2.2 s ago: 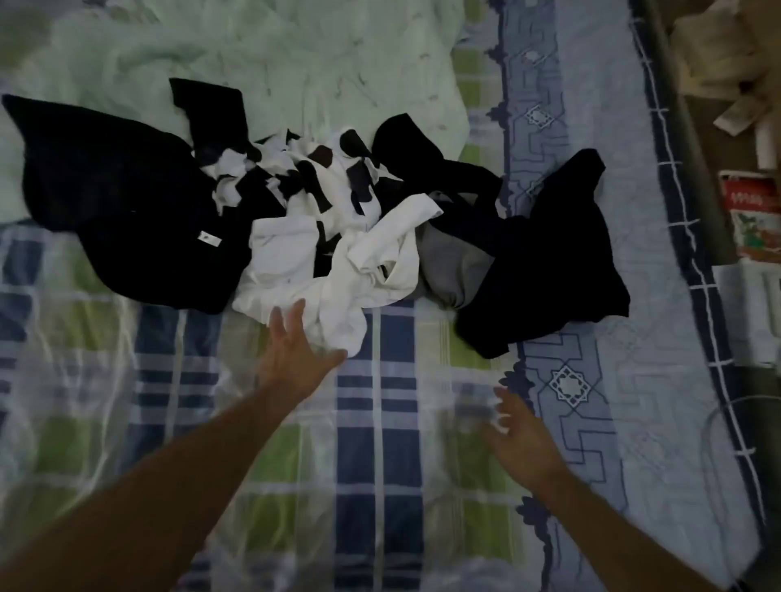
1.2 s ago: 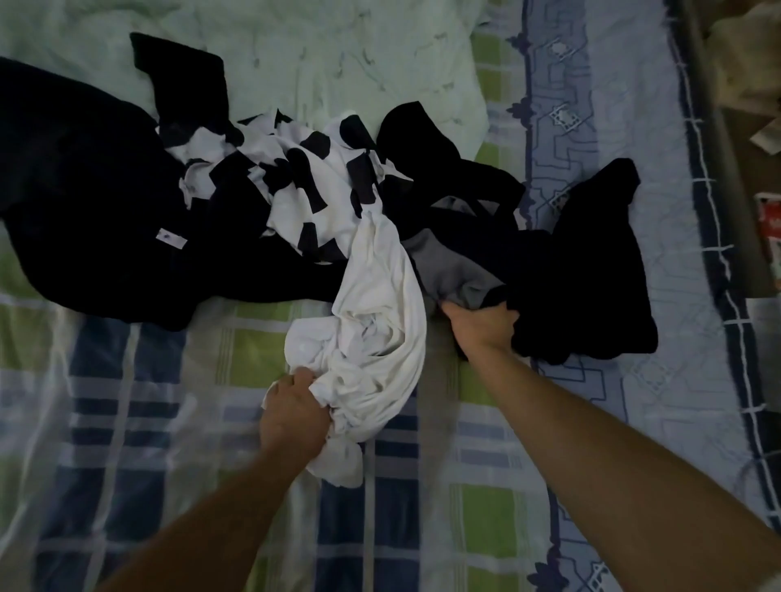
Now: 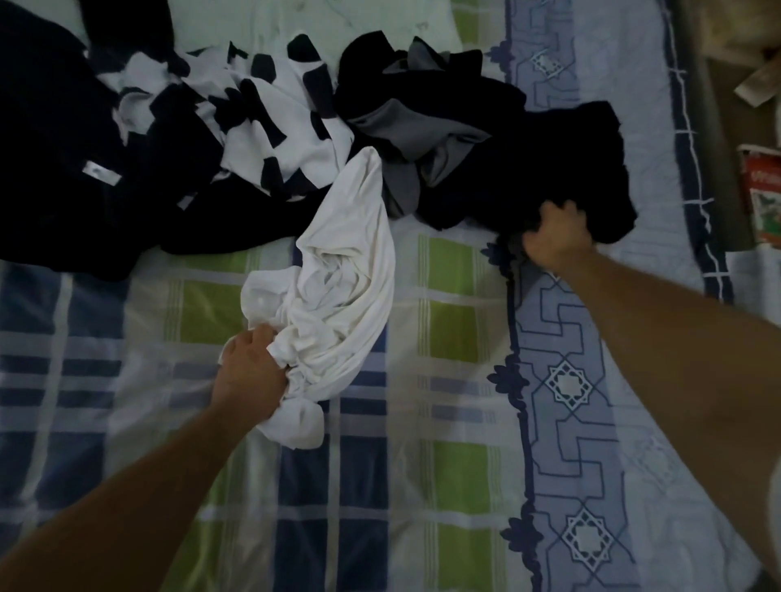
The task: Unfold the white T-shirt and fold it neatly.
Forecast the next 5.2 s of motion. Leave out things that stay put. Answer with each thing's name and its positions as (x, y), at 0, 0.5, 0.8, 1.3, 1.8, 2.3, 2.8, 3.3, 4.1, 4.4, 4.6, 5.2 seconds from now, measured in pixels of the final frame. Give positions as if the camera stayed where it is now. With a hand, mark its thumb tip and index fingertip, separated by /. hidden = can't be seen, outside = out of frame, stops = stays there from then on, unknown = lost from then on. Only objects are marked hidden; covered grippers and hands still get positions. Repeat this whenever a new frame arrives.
white T-shirt: (330, 299) (325, 313) (333, 363) (325, 404) (353, 437) (391, 459) (428, 549) outside hidden hidden hidden hidden
left hand: (270, 367)/(268, 352) (297, 409)/(301, 362) (372, 550)/(379, 479) outside/(378, 534) (344, 504)/(357, 482) (485, 435)/(461, 463) outside/(512, 571) outside unknown
right hand: (532, 238)/(544, 223) (408, 338)/(408, 320) (337, 385)/(374, 351) (341, 453)/(375, 447) (442, 488)/(441, 489) (501, 534)/(494, 524) (551, 591)/(515, 572) outside unknown

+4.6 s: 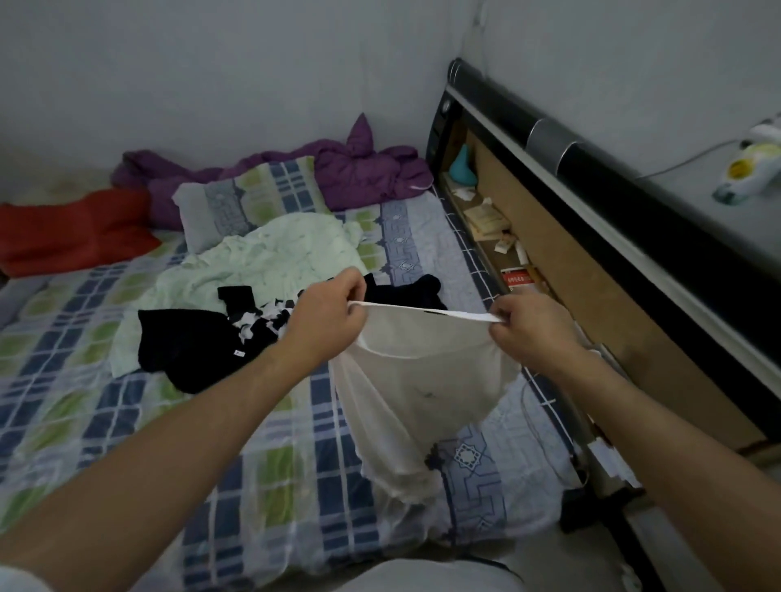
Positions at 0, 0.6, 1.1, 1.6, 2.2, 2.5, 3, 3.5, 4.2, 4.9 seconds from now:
white T-shirt: (412, 385) (309, 405) (262, 477) (275, 514) outside (335, 534) (359, 437) (366, 413) (367, 430) (364, 427)
left hand: (352, 308)/(357, 302) (216, 303)/(217, 322) (180, 389)/(157, 395) (172, 491)/(173, 494) (182, 520)/(174, 526) (239, 450)/(228, 457) (259, 394)/(254, 395) (273, 363)/(272, 369) (302, 353)/(294, 362) (297, 365)/(287, 363)
right hand: (495, 318)/(489, 317) (446, 304)/(453, 327) (408, 439)/(423, 425) (447, 491)/(462, 501) (465, 552)/(479, 562) (448, 447)/(459, 454) (466, 371)/(469, 377) (436, 343)/(436, 348) (419, 356)/(416, 355) (415, 348)/(415, 342)

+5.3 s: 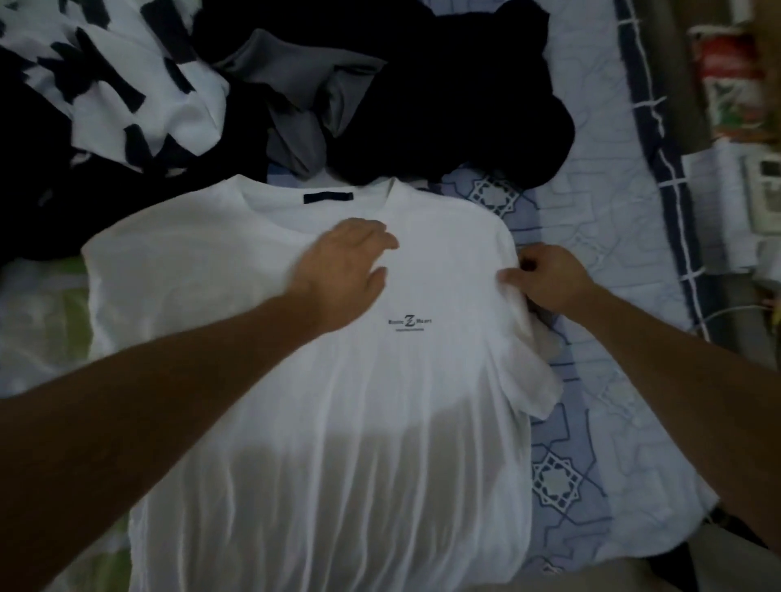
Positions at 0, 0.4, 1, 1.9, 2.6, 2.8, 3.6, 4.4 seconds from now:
white T-shirt: (336, 391) (371, 386) (389, 392) (400, 398) (347, 398) (328, 399) (317, 410) (293, 405)
left hand: (378, 269)/(388, 245) (486, 274)/(471, 225) (484, 259)/(475, 219) (524, 218)/(499, 237) (460, 310)/(442, 286) (434, 318)/(419, 306) (113, 319)/(62, 297) (114, 326)/(123, 334)
right hand: (500, 272)/(515, 281) (519, 301)/(530, 309) (581, 303)/(584, 311) (545, 316)/(545, 324) (472, 366)/(469, 338) (461, 295)/(473, 249) (248, 340)/(238, 308) (144, 345)/(146, 321)

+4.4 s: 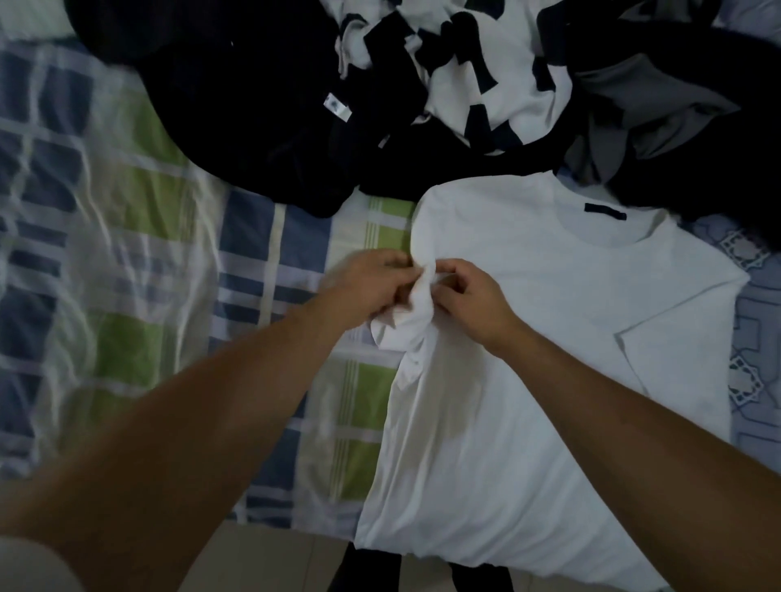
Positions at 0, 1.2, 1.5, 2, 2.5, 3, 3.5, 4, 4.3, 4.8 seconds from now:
white T-shirt: (543, 378) (532, 377) (531, 376) (544, 382) (547, 382) (546, 380) (556, 393) (535, 372) (536, 377) (531, 433)
left hand: (419, 268)/(417, 275) (349, 221)/(338, 231) (343, 266)/(329, 268) (467, 282)/(455, 283) (421, 373)/(425, 330) (419, 351)/(410, 357) (433, 362)/(392, 351) (414, 505)/(385, 469) (389, 560)/(370, 522) (351, 566)/(341, 554)
right hand: (433, 289)/(431, 270) (462, 233)/(445, 216) (443, 236)/(428, 214) (428, 184)/(430, 219) (442, 219)/(456, 226) (480, 269)/(502, 252) (518, 370)/(502, 339) (685, 584)/outside (634, 591)/outside outside

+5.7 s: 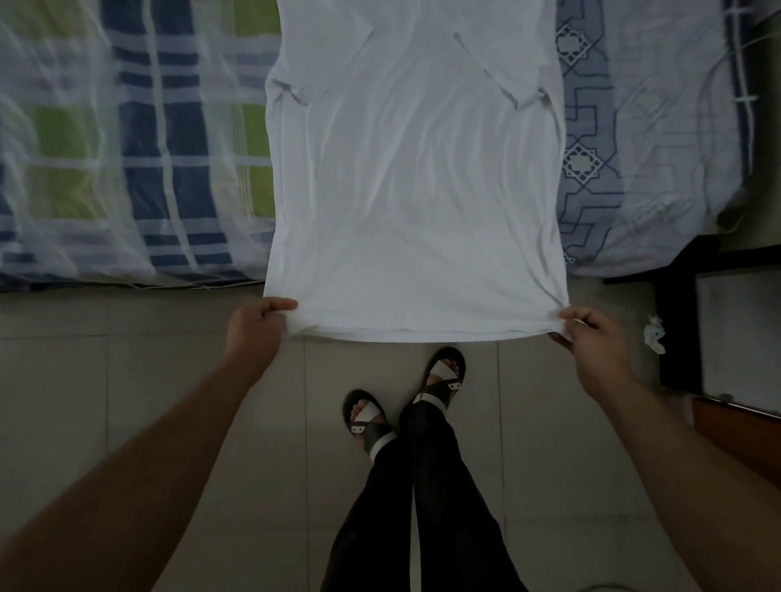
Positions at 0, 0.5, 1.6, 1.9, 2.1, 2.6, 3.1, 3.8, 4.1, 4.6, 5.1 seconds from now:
white T-shirt: (417, 165) (418, 162) (416, 160) (412, 157) (413, 136) (422, 77) (420, 75) (413, 84) (417, 87) (414, 120) (422, 58)
left hand: (278, 318)/(295, 310) (283, 320)/(284, 303) (218, 349)/(242, 331) (236, 316)/(236, 313) (228, 287)/(228, 282) (238, 89)/(234, 91) (304, 95)/(302, 86) (272, 143)/(235, 138) (291, 189)/(280, 209) (267, 228)/(258, 242) (232, 102)/(224, 110)
right hand: (567, 328)/(560, 322) (555, 352)/(551, 322) (613, 360)/(603, 344) (600, 328)/(600, 331) (617, 291)/(616, 289) (600, 93)/(600, 94) (542, 98)/(537, 96) (564, 156)/(584, 139) (544, 190)/(552, 200) (570, 229)/(570, 240) (632, 92)/(625, 99)

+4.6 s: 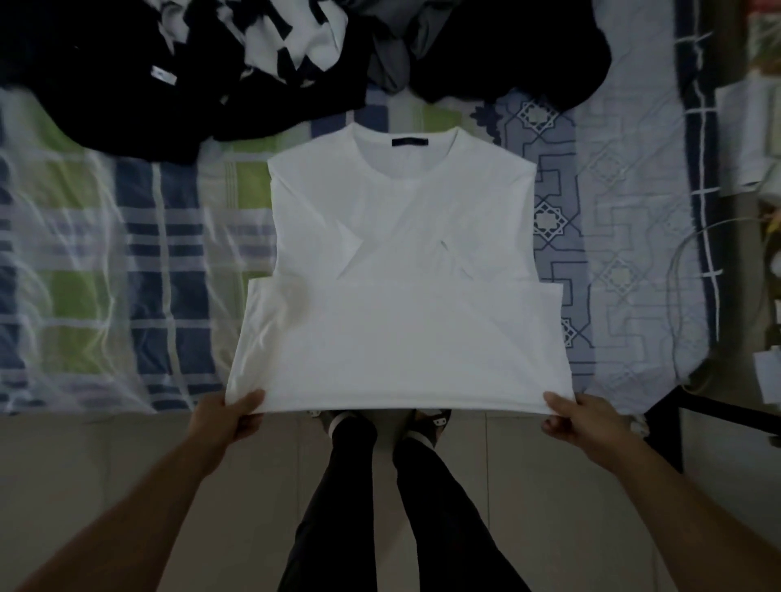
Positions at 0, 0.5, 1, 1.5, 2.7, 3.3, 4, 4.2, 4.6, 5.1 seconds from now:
white T-shirt: (403, 281) (407, 260) (405, 240) (403, 233) (388, 227) (405, 226) (336, 224) (337, 222) (336, 218) (341, 223)
left hand: (261, 395)/(253, 404) (230, 323)/(223, 331) (254, 185)/(262, 191) (298, 179)/(292, 173) (511, 301)/(509, 252) (516, 265)/(514, 230) (307, 244)/(321, 240) (299, 263)/(304, 261) (272, 252)/(299, 265) (296, 236)/(292, 206)
right hand: (546, 400)/(546, 407) (597, 314)/(590, 323) (558, 184)/(549, 189) (494, 182)/(490, 182) (519, 207)/(522, 211) (526, 174)/(526, 174) (308, 161)/(319, 162) (276, 178)/(290, 196) (267, 189)/(261, 202) (303, 245)/(303, 213)

